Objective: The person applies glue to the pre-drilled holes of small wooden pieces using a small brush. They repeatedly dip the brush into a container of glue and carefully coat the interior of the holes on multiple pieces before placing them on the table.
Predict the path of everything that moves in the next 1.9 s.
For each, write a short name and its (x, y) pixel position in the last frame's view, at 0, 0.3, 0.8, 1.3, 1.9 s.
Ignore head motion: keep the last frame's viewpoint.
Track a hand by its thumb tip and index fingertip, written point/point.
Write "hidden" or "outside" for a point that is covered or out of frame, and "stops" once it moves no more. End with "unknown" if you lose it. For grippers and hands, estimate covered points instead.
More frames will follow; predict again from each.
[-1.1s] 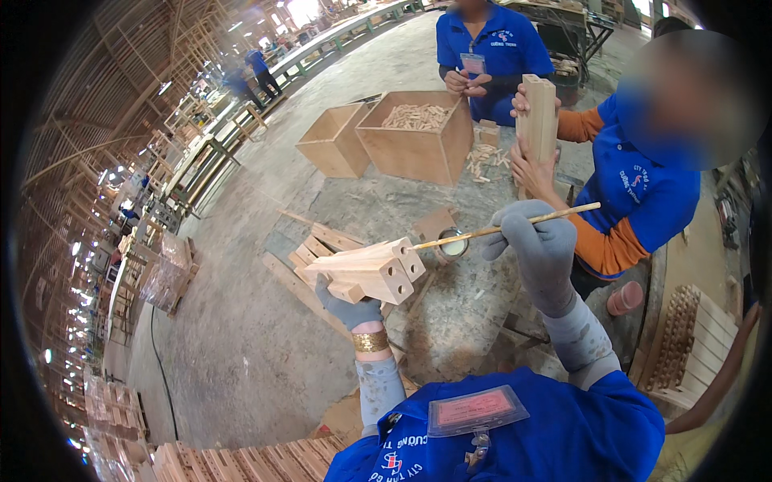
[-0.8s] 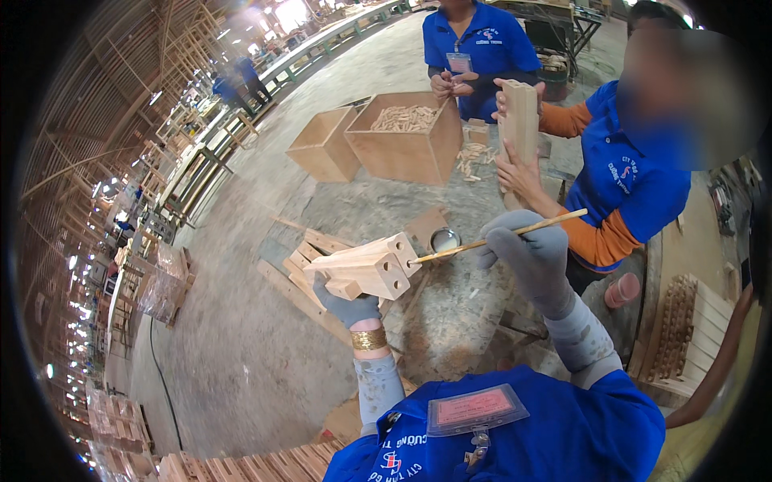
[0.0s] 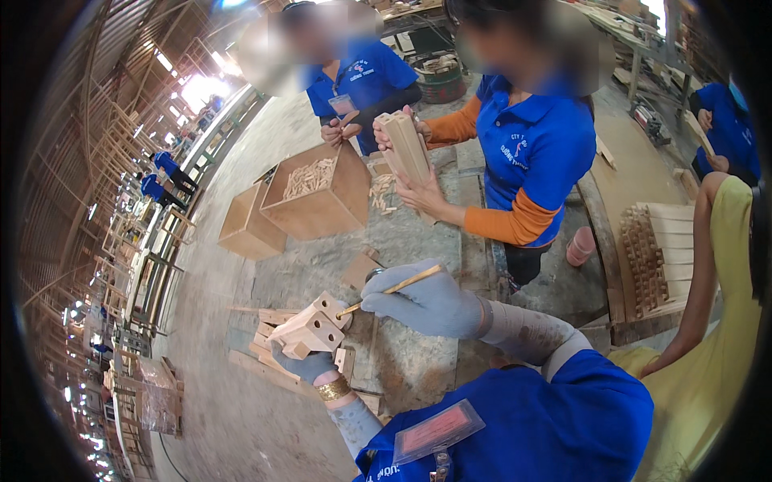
bundle of drilled wooden pieces: (310, 328) (310, 328) (310, 327) (305, 336) (305, 342)
thin wooden glue brush: (388, 290) (388, 297) (395, 293) (396, 306) (401, 327)
left hand: (279, 335)/(278, 328) (280, 338)/(277, 329) (269, 343)/(280, 322) (267, 351)/(275, 329) (265, 358)/(273, 335)
right hand: (372, 307)/(369, 301) (374, 311)/(370, 304) (382, 308)/(378, 301) (387, 317)/(383, 310) (404, 340)/(391, 336)

